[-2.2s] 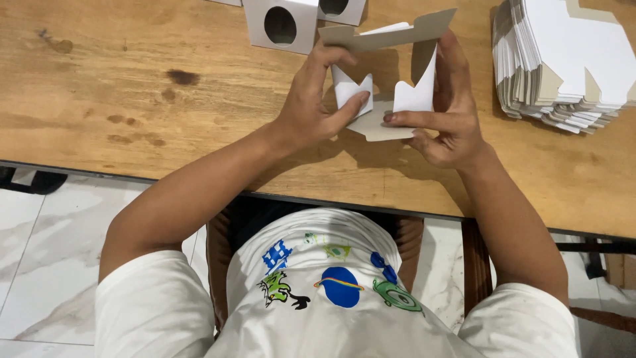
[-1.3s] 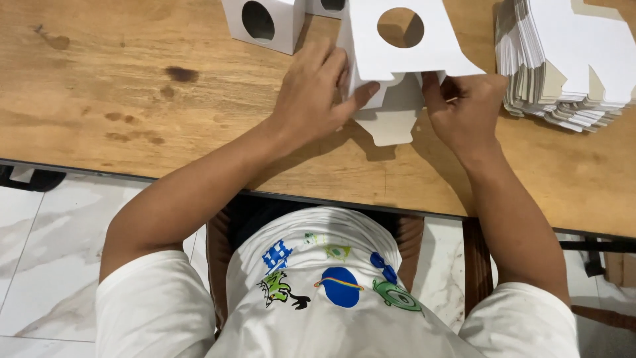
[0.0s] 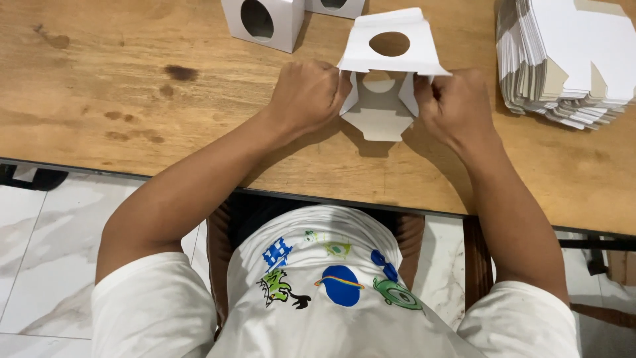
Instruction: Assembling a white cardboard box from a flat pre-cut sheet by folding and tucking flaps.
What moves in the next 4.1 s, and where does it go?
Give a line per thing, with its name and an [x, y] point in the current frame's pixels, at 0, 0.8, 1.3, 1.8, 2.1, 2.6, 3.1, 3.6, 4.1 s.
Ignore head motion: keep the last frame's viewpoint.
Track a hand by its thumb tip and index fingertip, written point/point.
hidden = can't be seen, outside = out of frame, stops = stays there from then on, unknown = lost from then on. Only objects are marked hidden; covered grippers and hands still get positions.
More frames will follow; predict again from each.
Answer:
white cardboard box with round window: [386, 75] [392, 80] [387, 90] [384, 97] [379, 99] [391, 74] [394, 76] [391, 71] [380, 69]
left hand: [345, 73]/[323, 100] [352, 80]/[325, 105] [358, 121]/[379, 78] [357, 84]/[368, 98] [351, 96]/[373, 85] [352, 130]/[374, 67] [354, 106]/[385, 83] [373, 103]/[359, 90] [375, 89]/[344, 82]
right hand: [418, 72]/[444, 113] [433, 76]/[452, 104] [434, 90]/[426, 83] [440, 116]/[429, 64] [428, 136]/[420, 69] [424, 96]/[432, 63] [430, 85]/[422, 61] [407, 99]/[427, 61] [392, 100]/[410, 73]

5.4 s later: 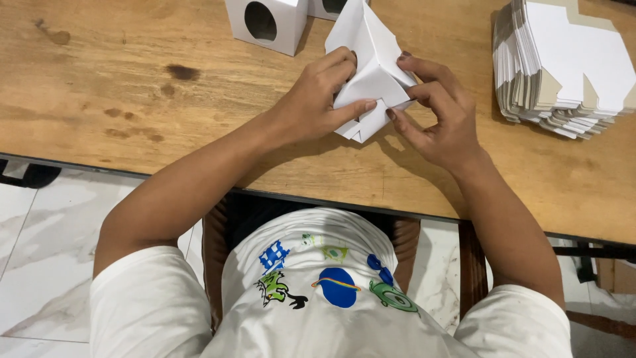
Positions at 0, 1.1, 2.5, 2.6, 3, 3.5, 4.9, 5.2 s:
left hand: [376, 104]/[353, 92] [387, 140]/[374, 110] [359, 136]/[366, 107] [357, 132]/[362, 108] [365, 121]/[369, 98] [364, 112]/[369, 101] [359, 125]/[362, 71] [349, 85]/[357, 67]
right hand: [391, 107]/[407, 99] [380, 143]/[380, 109] [368, 128]/[373, 96] [368, 126]/[372, 96] [373, 122]/[376, 96] [374, 106]/[378, 101] [390, 84]/[387, 74] [385, 86]/[394, 67]

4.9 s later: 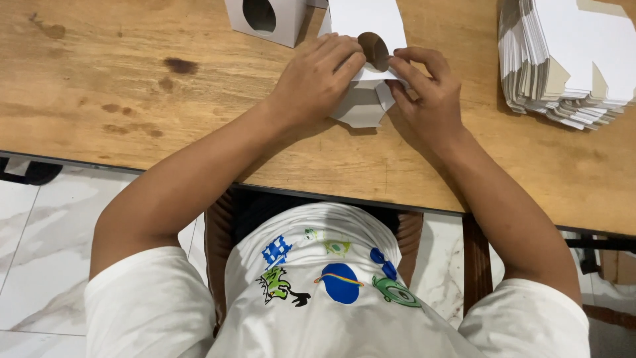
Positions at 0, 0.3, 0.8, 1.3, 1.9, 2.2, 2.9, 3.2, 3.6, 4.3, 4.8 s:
white cardboard box with round window: [364, 60] [362, 59] [392, 64] [391, 59] [392, 55] [387, 56] [370, 51] [361, 57] [372, 55] [375, 54] [383, 49]
left hand: [361, 118]/[363, 62] [350, 76]/[358, 57] [358, 62]/[360, 57] [368, 73]/[355, 78] [377, 98]/[368, 88] [375, 101]/[366, 91] [347, 73]/[333, 73] [328, 69]/[320, 67] [354, 71]/[339, 64] [372, 81]/[346, 68] [373, 75]/[350, 61]
right hand: [392, 74]/[389, 64] [387, 77]/[396, 56] [410, 107]/[442, 39] [403, 112]/[438, 23] [405, 91]/[455, 21] [403, 95]/[434, 34] [372, 117]/[398, 85] [368, 128]/[391, 96] [381, 107]/[395, 72] [383, 80]/[410, 74] [377, 92]/[423, 35]

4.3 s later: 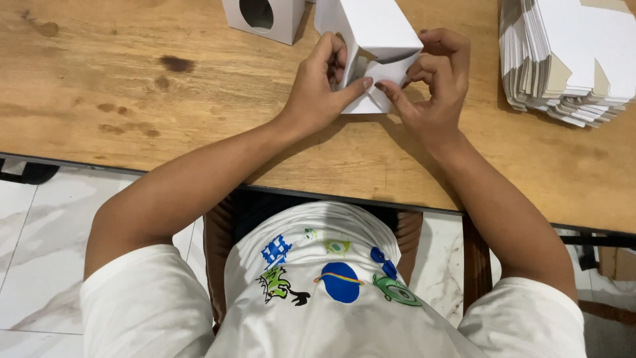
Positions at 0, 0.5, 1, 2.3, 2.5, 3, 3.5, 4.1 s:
white cardboard box with round window: [374, 52] [381, 46] [383, 45] [384, 49] [384, 43] [376, 56] [370, 57] [369, 54]
left hand: [371, 79]/[345, 66] [372, 72]/[348, 58] [379, 92]/[361, 86] [374, 93]/[373, 82] [360, 77]/[367, 64] [367, 89]/[364, 81] [358, 75]/[328, 47] [356, 94]/[338, 54]
right hand: [382, 78]/[410, 72] [375, 90]/[423, 32] [391, 72]/[436, 35] [392, 74]/[429, 39] [411, 71]/[428, 34] [390, 77]/[411, 45] [379, 80]/[401, 55] [381, 83]/[400, 50]

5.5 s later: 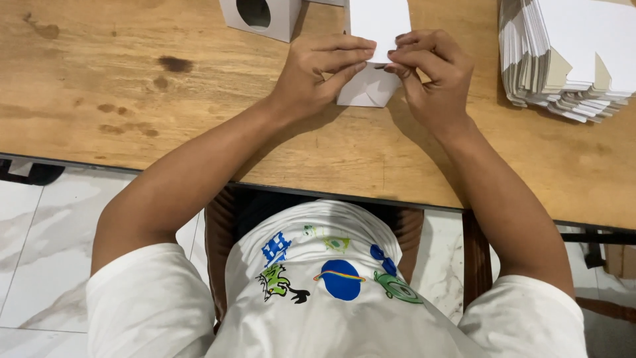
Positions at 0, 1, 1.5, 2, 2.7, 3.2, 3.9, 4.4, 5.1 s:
white cardboard box with round window: [376, 52] [380, 53] [368, 58] [394, 57] [401, 64] [398, 48] [384, 80] [391, 98] [366, 81]
left hand: [365, 63]/[374, 57] [379, 115]/[352, 105] [371, 82]/[372, 70] [344, 45]/[332, 50] [372, 88]/[374, 84] [366, 73]/[360, 66] [361, 69]/[362, 30] [356, 66]/[363, 62] [366, 79]/[342, 9]
right hand: [389, 57]/[391, 58] [409, 65]/[405, 62] [391, 69]/[392, 76] [374, 97]/[394, 66] [401, 100]/[401, 94] [420, 115]/[440, 60] [443, 80]/[417, 41] [432, 86]/[419, 49] [424, 82]/[405, 84]

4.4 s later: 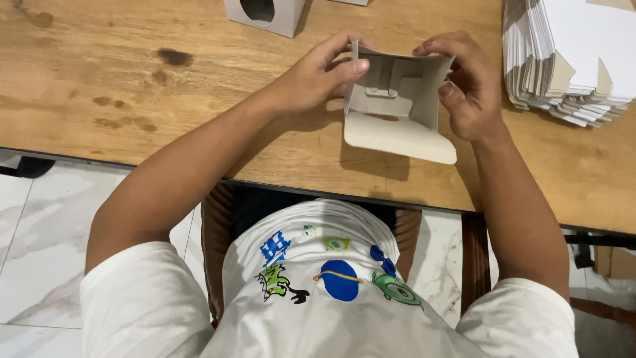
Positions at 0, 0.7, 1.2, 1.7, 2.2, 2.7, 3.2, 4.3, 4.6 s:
white cardboard box with round window: [399, 97] [374, 79] [360, 85] [365, 82] [377, 100] [379, 94] [357, 84] [381, 72] [379, 64]
left hand: [365, 63]/[372, 59] [376, 77]/[353, 4] [334, 41]/[353, 21] [343, 34]/[347, 35] [336, 43]/[359, 19] [379, 112]/[374, 26] [346, 29]/[355, 16] [383, 98]/[364, 103] [388, 107]/[375, 97]
right hand: [443, 86]/[430, 48] [433, 82]/[415, 83] [352, 148]/[391, 110] [376, 121]/[387, 119] [398, 144]/[394, 115] [416, 71]/[416, 42] [402, 91]/[388, 87] [403, 84]/[409, 93] [408, 82]/[398, 89]

